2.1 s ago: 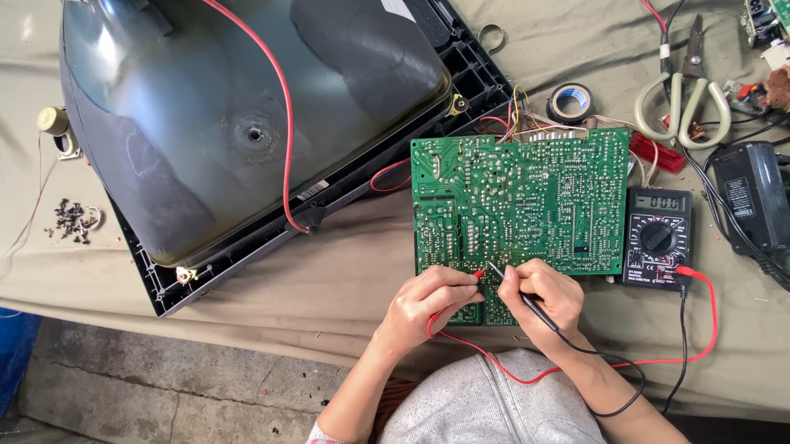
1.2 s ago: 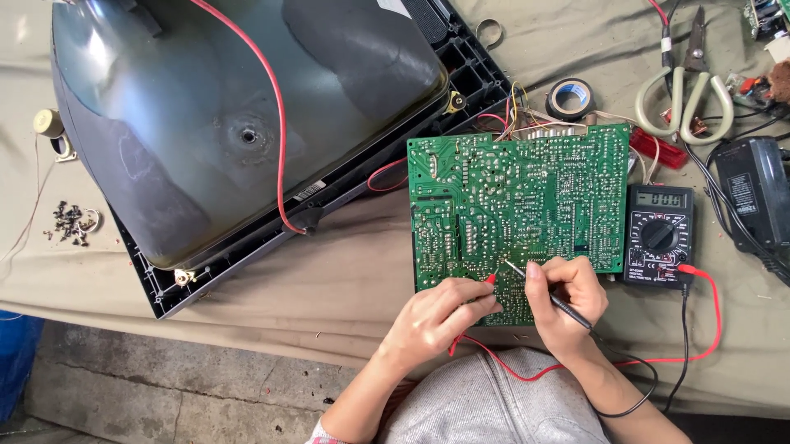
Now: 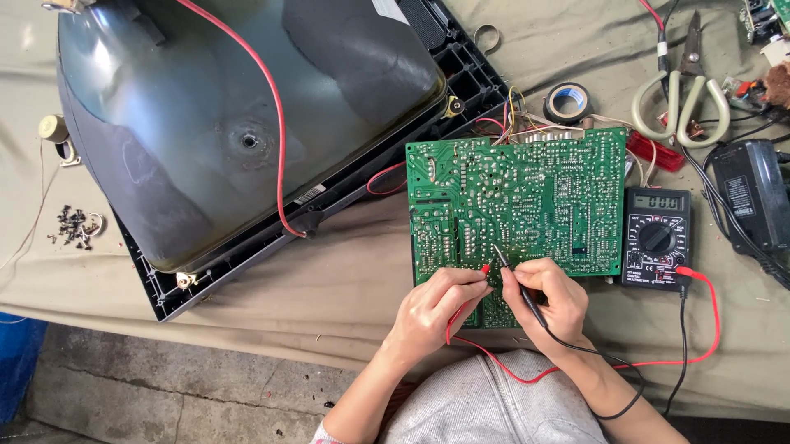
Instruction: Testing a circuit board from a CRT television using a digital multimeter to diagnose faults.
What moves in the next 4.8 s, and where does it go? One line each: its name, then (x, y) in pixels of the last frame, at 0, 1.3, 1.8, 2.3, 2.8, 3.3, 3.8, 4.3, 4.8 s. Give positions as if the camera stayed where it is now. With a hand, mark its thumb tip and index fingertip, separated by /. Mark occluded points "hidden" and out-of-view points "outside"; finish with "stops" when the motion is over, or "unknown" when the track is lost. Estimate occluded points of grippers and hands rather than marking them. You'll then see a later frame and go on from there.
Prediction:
red multimeter probe: (469, 294) (465, 283) (465, 283) (464, 285) (463, 286) (463, 285) (452, 281) stops
black multimeter probe: (523, 294) (521, 293) (521, 293) (511, 294) (508, 294) (508, 294) (517, 282) (499, 278) (499, 278)
left hand: (484, 286)/(484, 286) (475, 276)/(481, 267) (475, 275)/(480, 267) (471, 276)/(479, 268) (470, 277)/(478, 267) (471, 278)/(477, 268) (464, 271)/(467, 260) stops
right hand: (504, 271)/(514, 283) (499, 270)/(512, 280) (498, 270)/(511, 281) (495, 273)/(506, 284) (491, 273)/(501, 284) (492, 273)/(502, 284) (506, 273)/(512, 271) (491, 272)/(487, 265) (491, 273)/(487, 267)

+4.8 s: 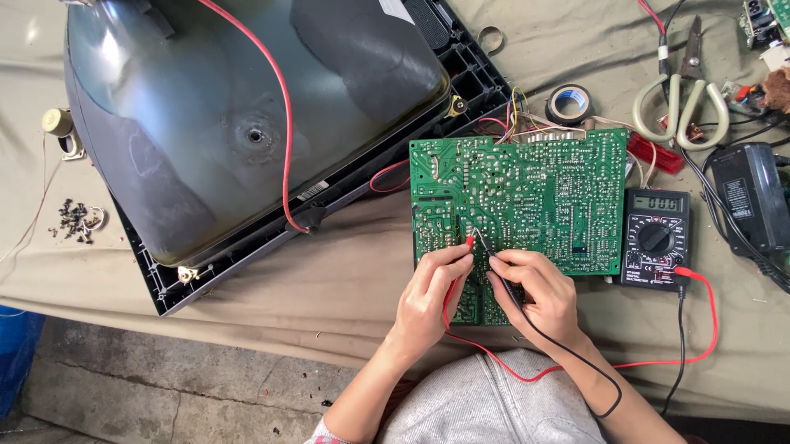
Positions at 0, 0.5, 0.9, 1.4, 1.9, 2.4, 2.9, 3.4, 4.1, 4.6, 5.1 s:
red multimeter probe: (457, 275) (457, 275) (458, 276) (460, 278) (499, 319) (515, 324) stops
black multimeter probe: (501, 275) (501, 275) (501, 274) (544, 289) (579, 329) (595, 318) (595, 313) (591, 312) (588, 315) (583, 325) (579, 326)
left hand: (469, 268)/(470, 256) (470, 268)/(471, 257) (471, 267)/(471, 256) (473, 273)/(476, 263) (517, 323)/(511, 309) (534, 328)/(525, 319) stops
right hand: (494, 270)/(489, 263) (493, 269)/(490, 266) (494, 269)/(489, 266) (527, 275)/(539, 275) (567, 298)/(583, 314) (596, 287)/(587, 309) (588, 276)/(599, 320) (581, 278)/(598, 319) (577, 280)/(595, 320) (574, 289)/(586, 325) (575, 290)/(586, 326)

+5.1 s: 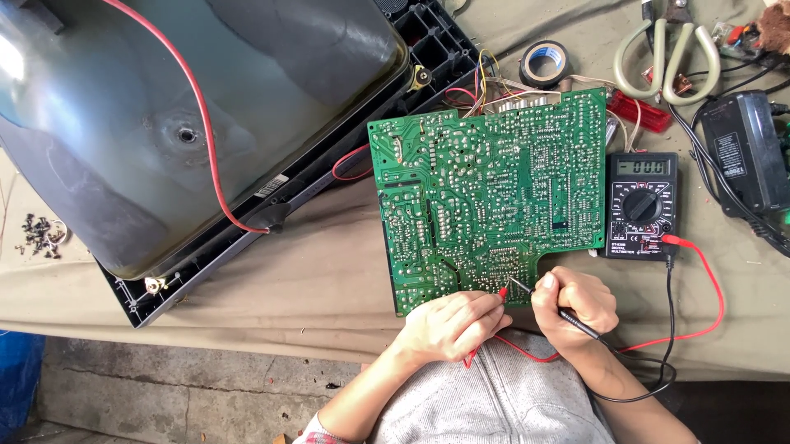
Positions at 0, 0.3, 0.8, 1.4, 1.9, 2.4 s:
left hand: (509, 319)/(496, 310) (511, 317)/(497, 310) (498, 311)/(489, 301) (500, 309)/(490, 301) (496, 305)/(492, 300) (495, 305)/(490, 302)
right hand: (552, 273)/(565, 310) (553, 273)/(567, 311) (553, 268)/(567, 303) (540, 268)/(557, 302) stops

